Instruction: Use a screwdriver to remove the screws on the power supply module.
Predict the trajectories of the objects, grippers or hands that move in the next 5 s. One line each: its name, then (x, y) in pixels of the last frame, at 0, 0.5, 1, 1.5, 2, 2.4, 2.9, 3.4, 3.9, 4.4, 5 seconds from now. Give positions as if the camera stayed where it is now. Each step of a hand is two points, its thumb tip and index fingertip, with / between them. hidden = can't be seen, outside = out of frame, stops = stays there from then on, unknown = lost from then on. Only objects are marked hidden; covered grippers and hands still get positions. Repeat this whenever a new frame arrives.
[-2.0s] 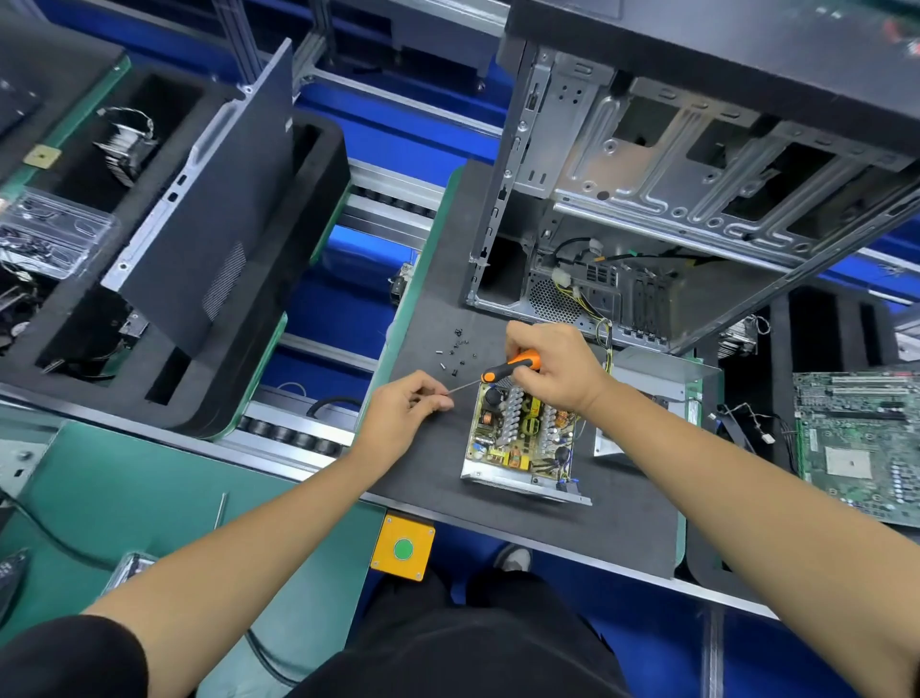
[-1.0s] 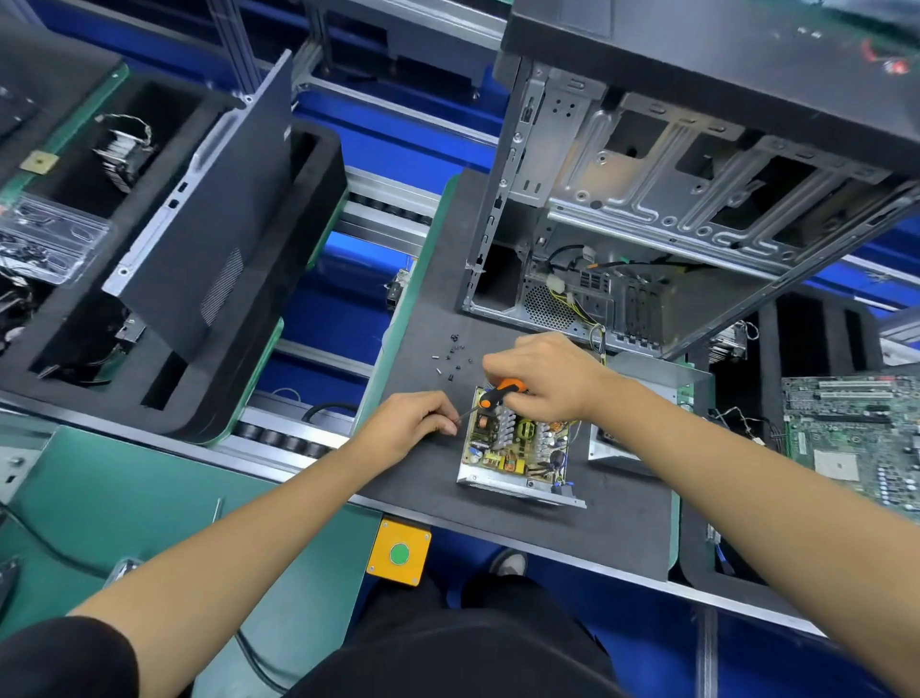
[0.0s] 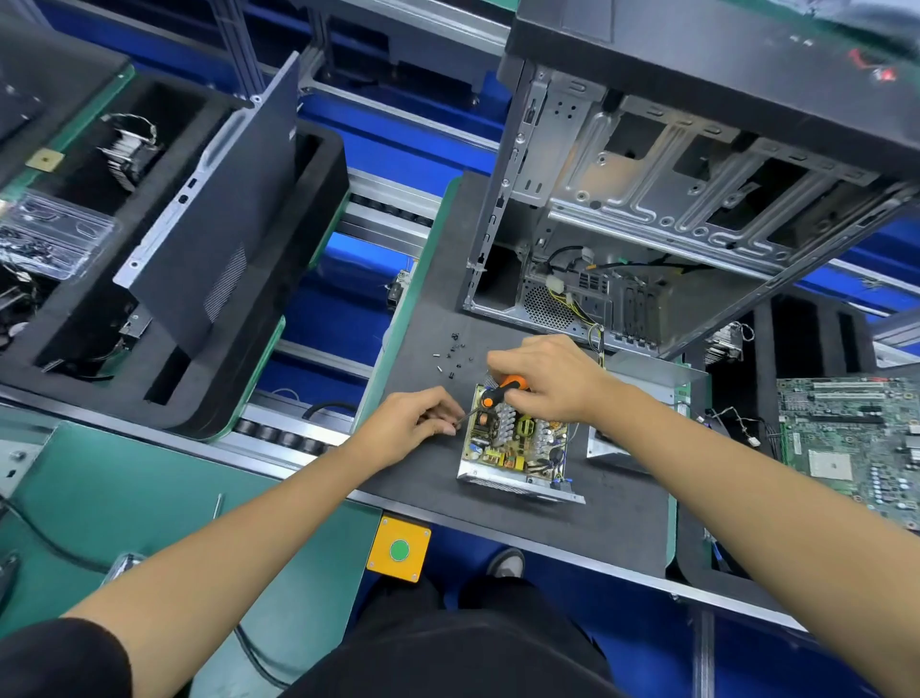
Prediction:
orange and black screwdriver: (499, 393) (498, 398) (497, 422) (487, 429) (485, 430) (479, 421) (479, 436) (476, 434) (474, 433) stops
left hand: (449, 429)/(459, 417) (453, 445)/(460, 417) (450, 449)/(455, 434) (451, 448)/(455, 435) (453, 453)/(457, 434) (475, 454)/(464, 441) (471, 452)/(464, 444) (468, 450)/(461, 441) (470, 449)/(470, 441) (474, 450)/(469, 443) (483, 459)/(488, 441)
right hand: (513, 388)/(510, 384) (515, 394)/(511, 387) (503, 417)/(505, 408) (492, 422)/(492, 415) (485, 430)/(478, 424) (472, 427)/(474, 412) (483, 429)/(467, 420) (472, 438)/(459, 435) (468, 442)/(468, 416) (465, 445)/(460, 424) (483, 441)/(467, 438)

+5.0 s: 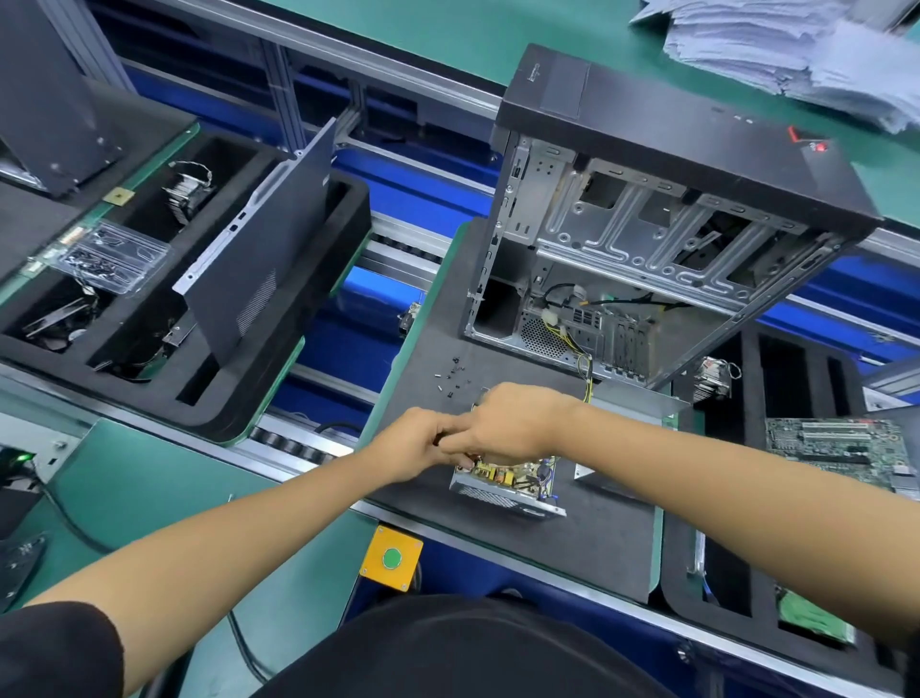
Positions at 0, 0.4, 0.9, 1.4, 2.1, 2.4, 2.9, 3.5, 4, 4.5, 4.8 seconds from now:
left hand: (472, 467)/(477, 450) (469, 461)/(468, 457) (467, 462)/(460, 450) (456, 458)/(457, 463) (470, 463)/(469, 457) (474, 459)/(471, 457) (468, 461)/(457, 460) (474, 464)/(462, 472) (470, 467)/(475, 464) (468, 459)/(462, 462) (467, 460)/(467, 458)
right hand: (472, 447)/(457, 444) (460, 452)/(467, 429) (462, 452)/(463, 435) (466, 461)/(454, 465) (462, 454)/(456, 448) (467, 448)/(468, 430) (464, 446)/(464, 434) (465, 451)/(467, 439) (456, 454)/(449, 447) (457, 454)/(451, 438) (448, 453)/(446, 447)

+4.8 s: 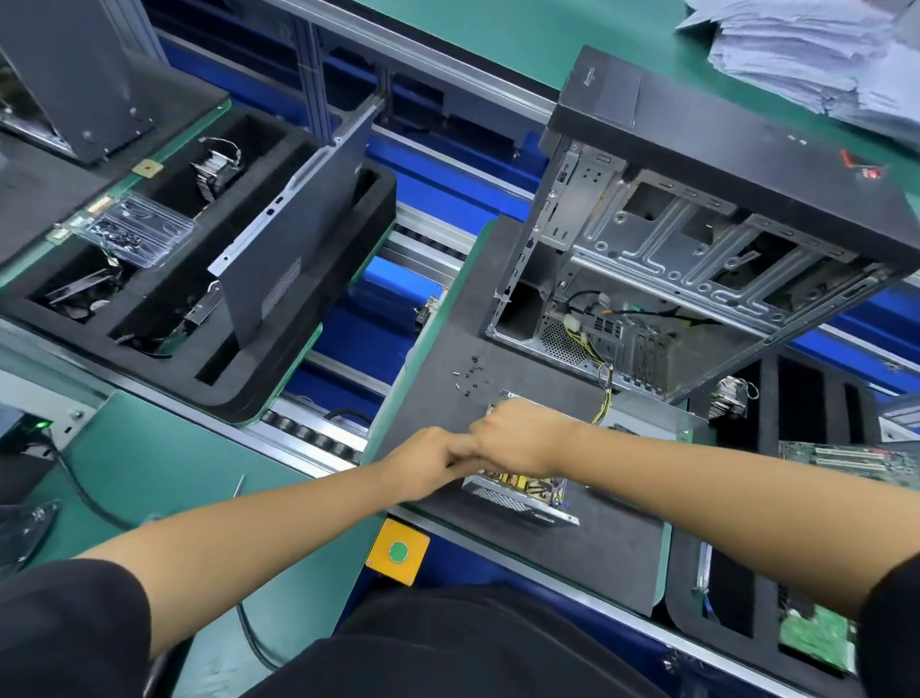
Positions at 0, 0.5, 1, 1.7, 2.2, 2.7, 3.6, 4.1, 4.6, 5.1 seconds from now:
orange and black screwdriver: hidden hidden hidden (537, 403) (524, 391) stops
left hand: (483, 462)/(483, 459) (485, 464)/(476, 469) (464, 435)/(478, 414) (470, 375)/(464, 374) (474, 396)/(472, 391) (468, 399)/(475, 396) (472, 402)/(477, 401) (480, 403)/(487, 398) stops
right hand: (466, 454)/(464, 447) (479, 470)/(468, 447) (474, 439)/(469, 428) (550, 403)/(557, 395) (545, 392)/(551, 388) (540, 388)/(546, 384) (535, 391)/(541, 384) (539, 389)/(544, 381) (531, 389)/(538, 383) (530, 387)/(537, 382)

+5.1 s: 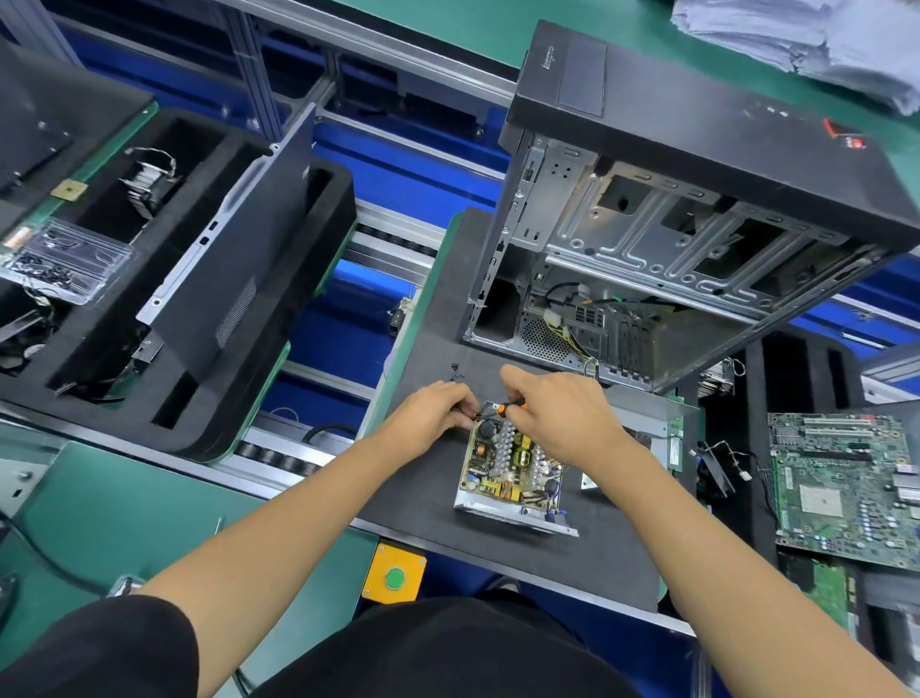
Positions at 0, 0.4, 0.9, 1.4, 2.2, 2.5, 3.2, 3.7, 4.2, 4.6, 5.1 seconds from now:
orange and black screwdriver: (505, 410) (499, 409) (495, 407) (492, 406) hidden hidden (485, 399) (480, 403) (478, 411) hidden hidden
left hand: (468, 424)/(472, 412) (461, 438)/(459, 424) (463, 434)/(458, 425) (463, 433)/(457, 426) (467, 427)/(466, 420) (475, 418)/(471, 415) (472, 416)/(470, 414) (472, 415)/(469, 415) (470, 421)/(471, 416) (480, 410)/(473, 405) (488, 412)/(470, 405)
right hand: (515, 402)/(522, 397) (511, 402)/(516, 399) (507, 397)/(511, 395) (501, 394)/(506, 393) (485, 384)/(486, 380) (486, 385)/(486, 380) (499, 395)/(485, 381) (489, 399)/(470, 377) (474, 395)/(478, 382) (471, 394)/(478, 376) (467, 389)/(471, 376)

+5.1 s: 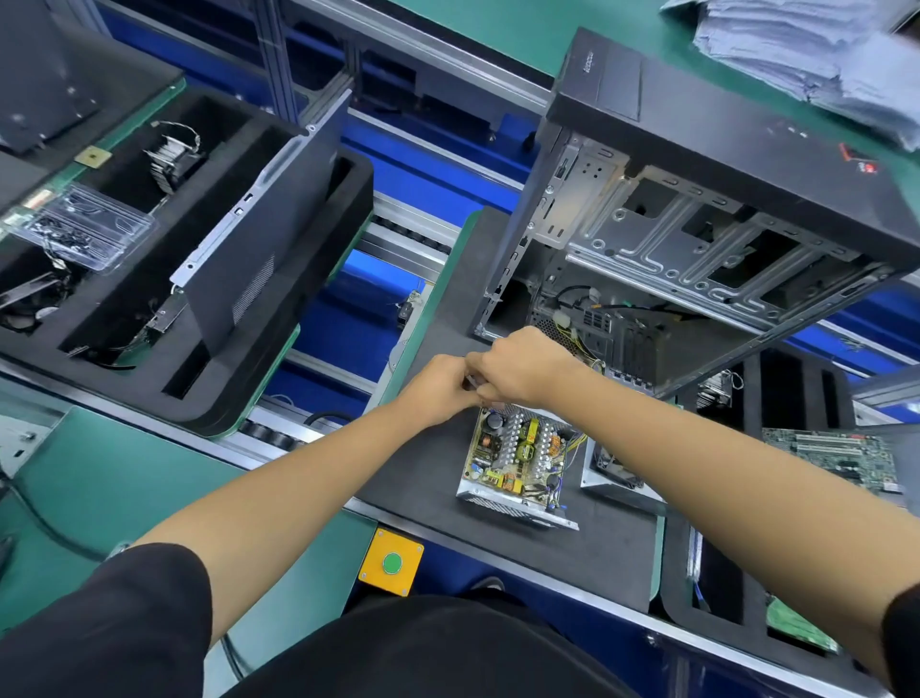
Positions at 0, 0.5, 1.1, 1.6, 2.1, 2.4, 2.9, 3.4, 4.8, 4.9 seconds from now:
orange and black screwdriver: hidden hidden (501, 383) hidden hidden hidden hidden hidden (516, 377) (525, 377)
left hand: (496, 403)/(480, 395) (498, 404)/(499, 393) (497, 401)/(499, 389) (510, 411)/(496, 399) (504, 416)/(490, 399) (495, 405)/(498, 402) (480, 398)/(486, 401) (483, 398)/(488, 400) (441, 372)/(443, 359) (446, 374)/(448, 365)
right hand: (479, 378)/(483, 366) (480, 386)/(486, 367) (488, 386)/(487, 367) (490, 381)/(491, 368) (494, 380)/(492, 363) (489, 391)/(479, 376) (483, 390)/(484, 370) (487, 389)/(489, 371) (527, 370)/(528, 360) (535, 372)/(538, 360)

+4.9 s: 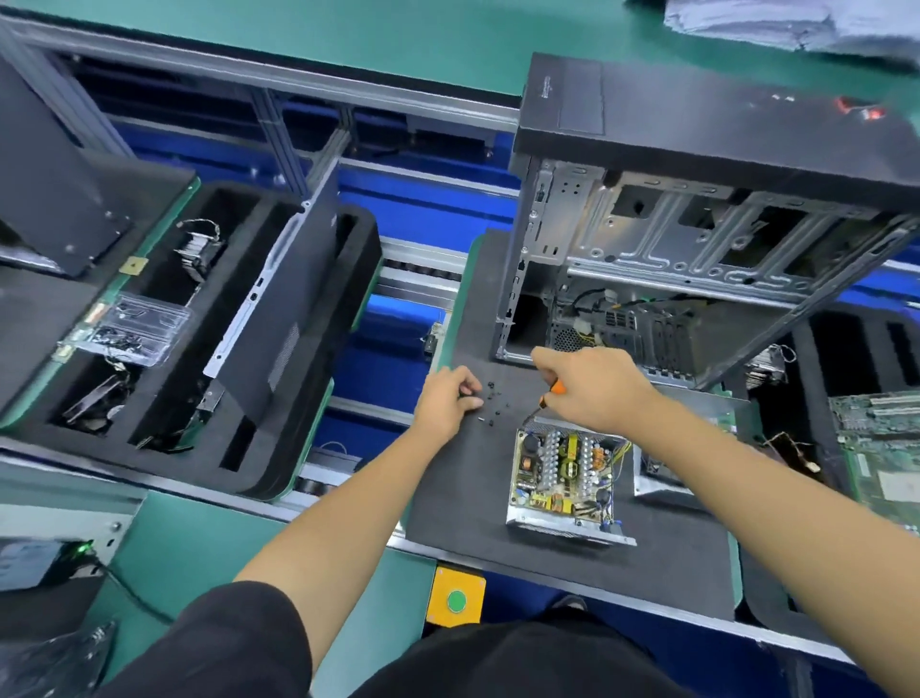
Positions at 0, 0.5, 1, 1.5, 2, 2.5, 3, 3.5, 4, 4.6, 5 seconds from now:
orange and black screwdriver: (549, 397) (570, 405) (640, 376) (678, 380) (694, 382) (716, 390) (717, 398) (731, 423) (712, 453) (685, 472) (676, 478)
left hand: (475, 403)/(475, 394) (495, 395)/(489, 397) (555, 400)/(551, 396) (594, 416)/(591, 411) (607, 420)/(612, 416) (615, 426)/(629, 422) (625, 430)/(633, 420) (634, 479)/(618, 471) (620, 519)/(611, 519) (620, 526)/(595, 510) (626, 507)/(612, 494)
right hand: (559, 390)/(558, 379) (586, 406)/(586, 394) (655, 374)/(664, 362) (691, 375)/(701, 364) (701, 376)/(714, 365) (727, 386)/(735, 377) (727, 397)/(740, 386) (737, 418)/(745, 409) (716, 448)/(726, 435) (689, 464)/(698, 453) (682, 471)/(684, 458)

